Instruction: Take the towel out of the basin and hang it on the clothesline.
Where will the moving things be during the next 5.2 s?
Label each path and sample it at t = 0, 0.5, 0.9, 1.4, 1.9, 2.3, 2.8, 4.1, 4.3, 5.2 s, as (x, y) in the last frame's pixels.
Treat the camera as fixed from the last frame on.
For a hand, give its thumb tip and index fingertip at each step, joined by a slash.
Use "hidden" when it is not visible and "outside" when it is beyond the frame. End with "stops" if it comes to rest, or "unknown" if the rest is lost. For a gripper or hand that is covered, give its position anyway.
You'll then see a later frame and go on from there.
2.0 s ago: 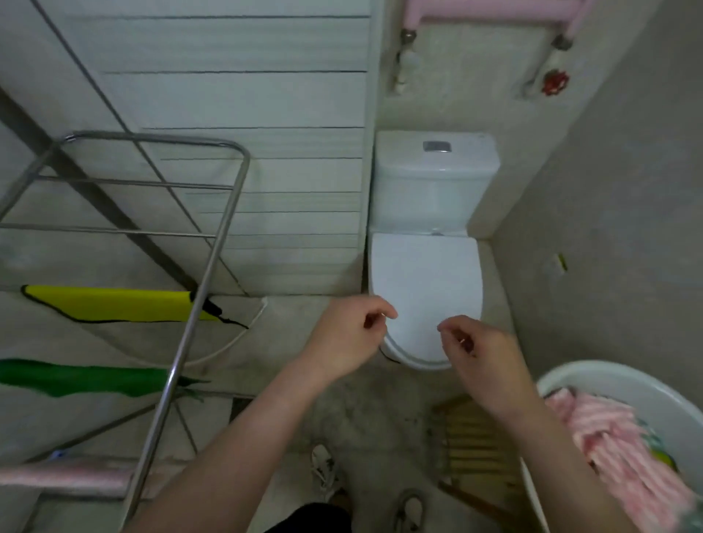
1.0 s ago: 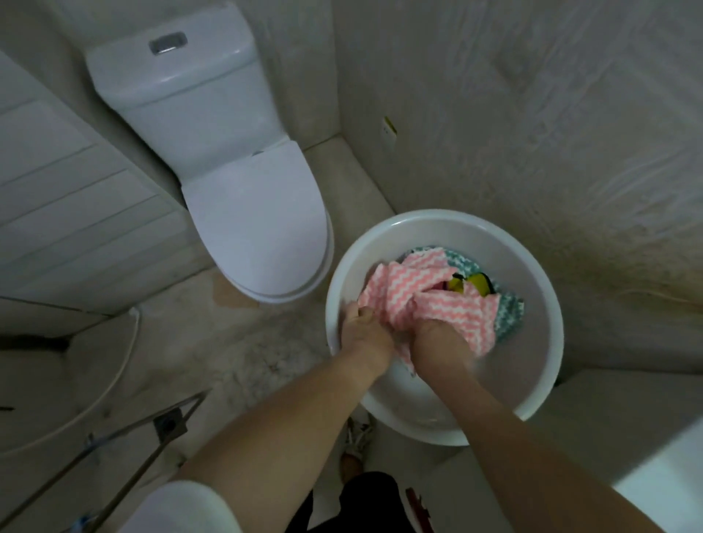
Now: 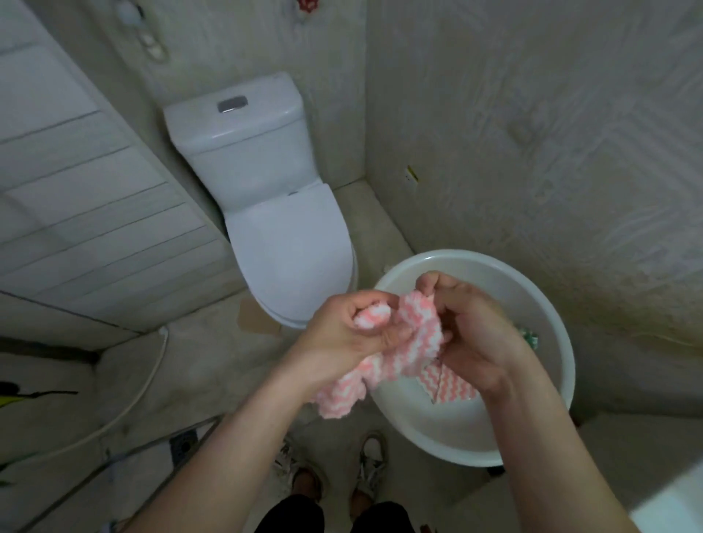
pink and white zigzag towel: (409, 339) (204, 328) outside outside outside outside outside hidden hidden outside
pink and white zigzag towel: (341, 392) (142, 391) outside outside outside outside outside outside outside outside
left hand: (410, 328)/(408, 308) (146, 250)/(179, 300) outside outside outside outside outside outside outside outside
right hand: (423, 309)/(426, 296) (230, 244)/(200, 255) outside outside outside outside outside outside outside outside

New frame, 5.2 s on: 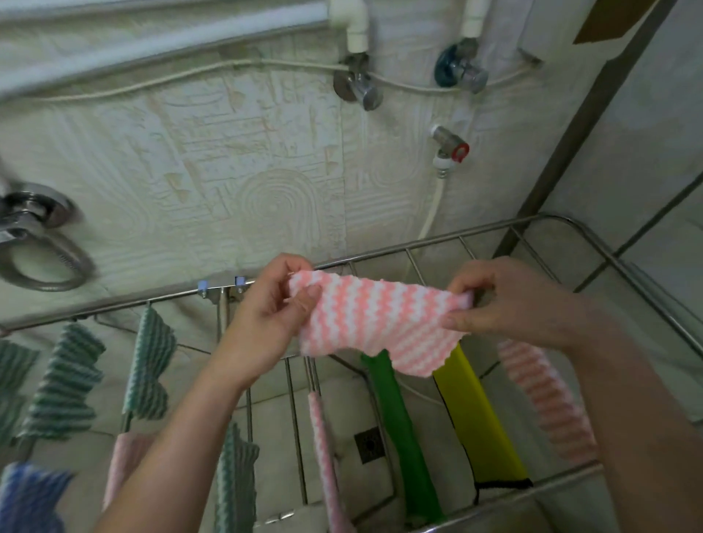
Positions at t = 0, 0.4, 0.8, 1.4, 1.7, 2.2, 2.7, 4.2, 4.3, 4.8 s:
pink and white zigzag towel: (379, 319) (376, 320) (376, 312) (361, 301) (358, 309) (359, 310) (357, 311) (365, 288) (364, 288) (392, 341)
left hand: (323, 288)/(316, 285) (329, 298)/(341, 290) (352, 313)/(342, 267) (326, 306)/(322, 266) (335, 309)/(329, 277) (358, 327)/(347, 307) (335, 334)/(344, 313) (383, 331)/(387, 325) (384, 331)/(389, 322) (554, 519)/outside
right hand: (435, 322)/(446, 315) (410, 294)/(411, 281) (418, 272)/(406, 260) (390, 259)/(389, 264) (379, 269)/(390, 258) (372, 330)/(380, 316) (386, 337)/(386, 336) (479, 407)/(481, 394) (479, 416)/(477, 395) outside

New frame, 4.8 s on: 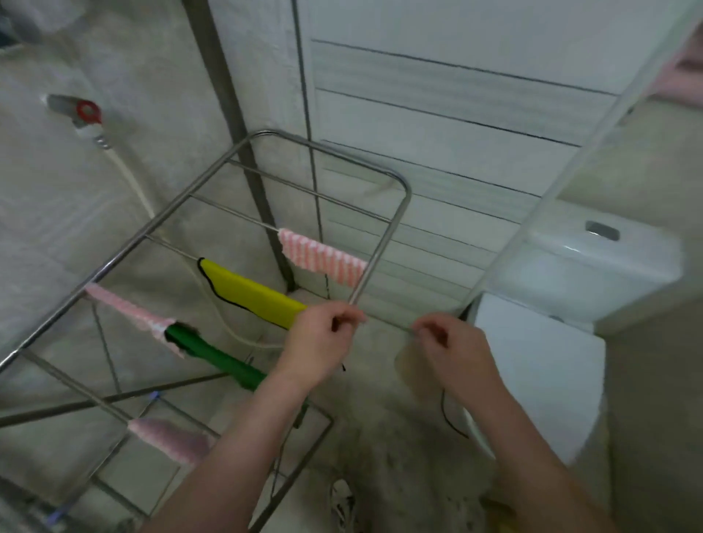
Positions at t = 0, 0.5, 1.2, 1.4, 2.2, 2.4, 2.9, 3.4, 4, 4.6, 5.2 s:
pink and white zigzag towel: hidden outside outside outside outside outside outside (508, 398) (381, 312) (374, 216) (339, 217)
magenta and dark gray cloth: hidden outside outside outside outside outside outside outside (448, 370) (466, 230) (414, 213)
left hand: (339, 324)/(363, 320) outside outside outside outside outside outside (600, 388)/(629, 375) (414, 268)/(419, 267) (338, 183)/(346, 178) (308, 154)/(310, 154)
right hand: (422, 329)/(411, 325) outside outside outside outside outside outside (655, 402)/(658, 373) (435, 272)/(427, 275) (428, 197)/(464, 205) (391, 171)/(398, 195)

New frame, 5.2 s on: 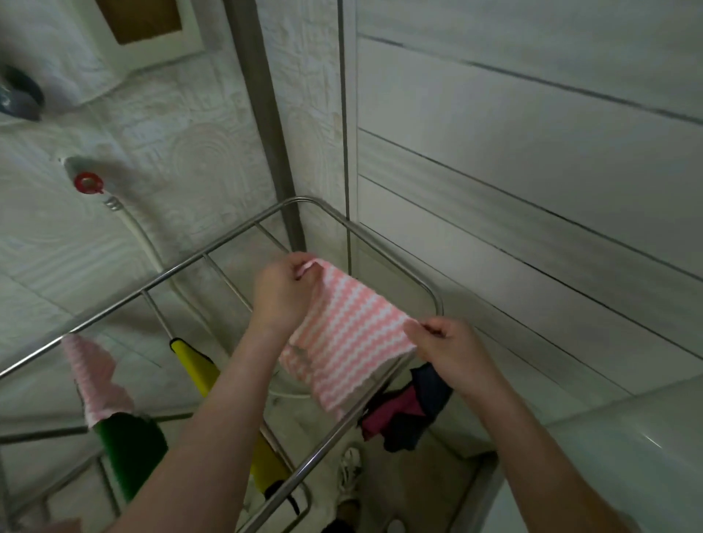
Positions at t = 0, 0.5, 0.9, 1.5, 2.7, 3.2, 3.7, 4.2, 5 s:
pink and white zigzag towel: (346, 330) (381, 326) (364, 341) (374, 342) hidden (368, 325) stops
magenta and dark gray cloth: (404, 410) (444, 365) (408, 394) (405, 396) (369, 318) (257, 280) (179, 230) (221, 294) (246, 297)
left hand: (313, 265)/(319, 262) (360, 274)/(350, 247) (342, 298)/(335, 284) (358, 304)/(345, 280) (351, 209)/(340, 207) (120, 186)/(105, 186) (69, 229)/(79, 223) (183, 323)/(200, 325) (214, 258)/(213, 261)
right hand: (405, 320)/(409, 348) (430, 298)/(432, 320) (385, 339)/(389, 345) (390, 343)/(393, 347) (395, 331)/(380, 300) (301, 275)/(303, 277) (251, 217)/(245, 213) (278, 258)/(268, 261) (252, 302)/(260, 311)

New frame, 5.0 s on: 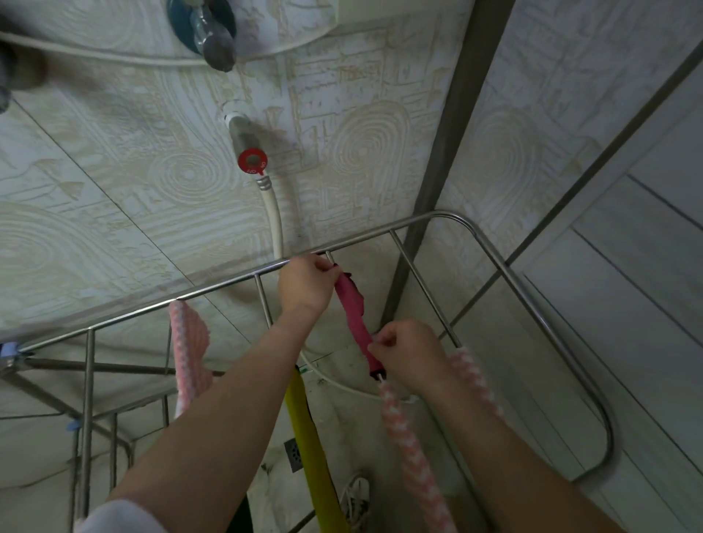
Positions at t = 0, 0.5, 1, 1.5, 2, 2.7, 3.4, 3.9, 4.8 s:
magenta and dark gray cloth: (356, 319) (351, 317) (346, 307) stops
left hand: (337, 265)/(334, 267) (367, 303)/(344, 271) (372, 330)/(348, 279) (443, 483)/(415, 405) (450, 502)/(407, 402) outside unknown
right hand: (370, 341)/(376, 354) (365, 348)/(370, 346) (393, 404)/(404, 400) (433, 525)/(443, 496) (451, 524)/(449, 531) outside unknown

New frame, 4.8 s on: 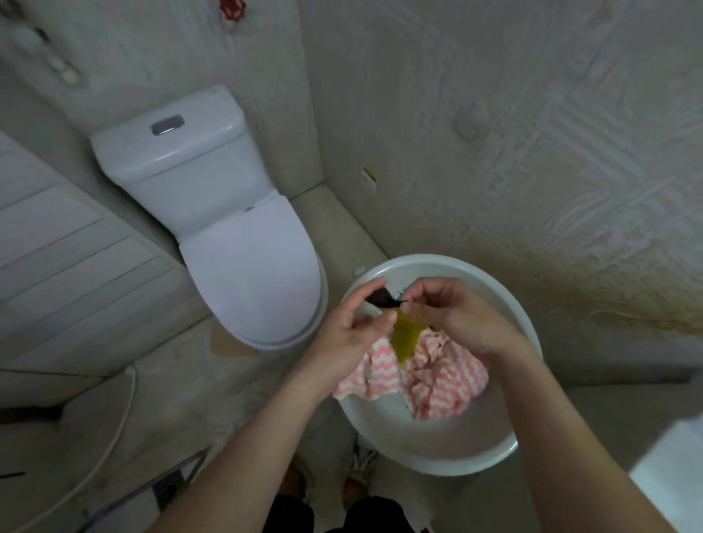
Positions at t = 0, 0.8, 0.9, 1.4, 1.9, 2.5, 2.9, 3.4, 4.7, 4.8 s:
pink and white zigzag towel: (371, 371) (133, 346) (95, 360) outside outside outside outside outside outside outside
yellow cloth with black trim: (404, 330) (131, 264) (67, 276) outside outside outside outside outside outside outside
left hand: (395, 313)/(394, 282) (38, 240)/(62, 263) outside/(10, 274) outside outside outside outside outside outside outside
right hand: (401, 309)/(402, 312) (190, 209)/(196, 203) (138, 197)/(130, 195) outside outside outside outside outside outside outside

